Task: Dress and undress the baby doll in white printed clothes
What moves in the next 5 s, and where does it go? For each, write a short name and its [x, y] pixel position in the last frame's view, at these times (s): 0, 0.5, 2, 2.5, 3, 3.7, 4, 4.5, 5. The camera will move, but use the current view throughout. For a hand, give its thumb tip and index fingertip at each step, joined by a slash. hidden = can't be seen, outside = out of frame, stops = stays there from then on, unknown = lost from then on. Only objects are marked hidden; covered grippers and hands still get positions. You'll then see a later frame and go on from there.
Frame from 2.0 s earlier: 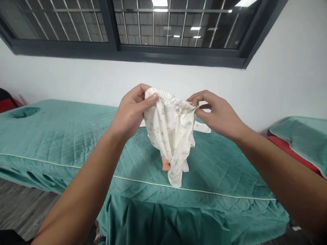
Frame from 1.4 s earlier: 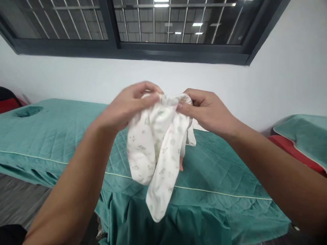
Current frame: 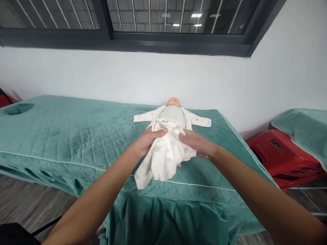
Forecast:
white printed baby pants: [165, 151] [169, 161] [172, 170] [174, 161] [172, 147] [165, 146] stops
left hand: [171, 134]/[174, 129] [180, 147]/[180, 148] [180, 153]/[180, 155] [183, 148]/[184, 143] [178, 131]/[179, 131] [170, 131]/[169, 129] [166, 133]/[168, 129] [163, 125]/[162, 128] [168, 136]/[170, 131]
right hand: [174, 136]/[168, 141] [182, 151]/[177, 148] [184, 160]/[179, 155] [188, 150]/[186, 146] [189, 137]/[187, 135] [169, 133]/[172, 132] [175, 125]/[177, 126] [165, 140]/[164, 134] [170, 126]/[174, 128]

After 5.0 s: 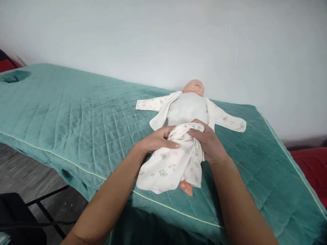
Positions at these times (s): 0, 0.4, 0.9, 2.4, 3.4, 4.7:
white printed baby pants: [174, 159] [172, 155] [177, 155] [177, 169] [170, 172] [172, 158]
left hand: [181, 146]/[184, 134] [173, 134]/[175, 126] [179, 133]/[181, 127] [184, 163]/[182, 153] [160, 176]/[157, 178] [158, 136]/[159, 134]
right hand: [186, 129]/[192, 131] [176, 147]/[174, 143] [183, 132]/[181, 126] [177, 151]/[177, 149] [174, 158]/[180, 159] [177, 157]/[172, 144]

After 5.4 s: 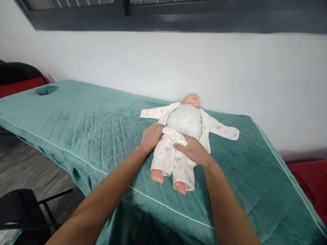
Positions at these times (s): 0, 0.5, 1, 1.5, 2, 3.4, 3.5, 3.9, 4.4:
left hand: [164, 131]/[164, 129] [162, 135]/[164, 134] [158, 124]/[155, 124] [145, 118]/[143, 118] [151, 124]/[153, 122] [160, 133]/[164, 133] [160, 132]/[164, 133] [160, 132]/[164, 133] [164, 131]/[164, 132]
right hand: [174, 143]/[174, 141] [189, 133]/[185, 136] [184, 134]/[185, 133] [192, 128]/[193, 129] [205, 132]/[210, 132] [231, 137]/[233, 136] [235, 137]/[238, 137] [231, 138]/[234, 135] [193, 137]/[194, 142]

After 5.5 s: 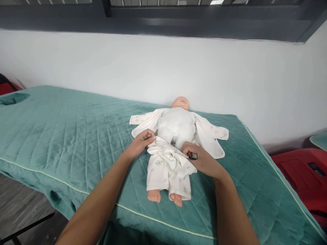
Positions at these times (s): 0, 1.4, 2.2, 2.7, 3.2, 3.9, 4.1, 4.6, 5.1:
white printed baby pants: [170, 167] [173, 164] [173, 165] [174, 165] [174, 164] [173, 162] stops
left hand: [156, 137]/[153, 139] [157, 145]/[158, 141] [152, 145]/[157, 147] [152, 146]/[158, 146] [155, 146]/[160, 145] [159, 134]/[156, 132] stops
right hand: [181, 157]/[188, 160] [190, 144]/[193, 145] [189, 154]/[190, 149] [188, 154]/[189, 151] unknown

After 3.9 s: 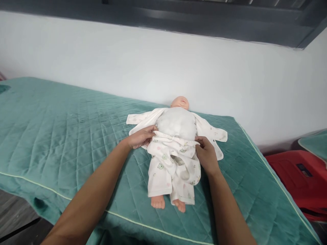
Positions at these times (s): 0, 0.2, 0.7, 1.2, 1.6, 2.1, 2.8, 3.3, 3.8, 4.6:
left hand: [159, 136]/[156, 133] [160, 137]/[157, 134] [159, 137]/[160, 134] [159, 137]/[159, 133] [161, 131]/[160, 129] [166, 139]/[161, 138] [166, 120]/[161, 122] [158, 129]/[158, 128] [159, 125]/[156, 124] [161, 131]/[160, 130]
right hand: [196, 146]/[194, 140] [194, 146]/[193, 140] [189, 142]/[192, 137] [188, 143]/[189, 138] [194, 142]/[196, 137] [185, 146]/[189, 145] [190, 123]/[194, 127] [193, 132]/[194, 131] [195, 138]/[194, 133] [189, 135]/[190, 132]

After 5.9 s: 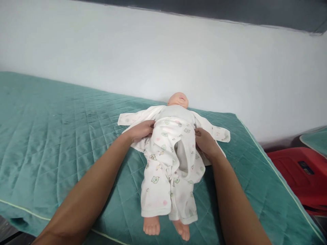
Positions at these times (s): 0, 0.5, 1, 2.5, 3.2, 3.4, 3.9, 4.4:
left hand: [153, 135]/[158, 131] [155, 130]/[158, 129] [158, 135]/[160, 132] [162, 132]/[164, 128] [162, 130]/[165, 126] [164, 130]/[166, 125] [157, 122]/[159, 121] [167, 121]/[167, 120]
right hand: [191, 138]/[191, 133] [191, 136]/[190, 133] [189, 137]/[185, 135] [187, 133]/[185, 126] [190, 133]/[189, 130] [190, 132]/[189, 130] [192, 132]/[197, 126] [192, 126]/[191, 125]

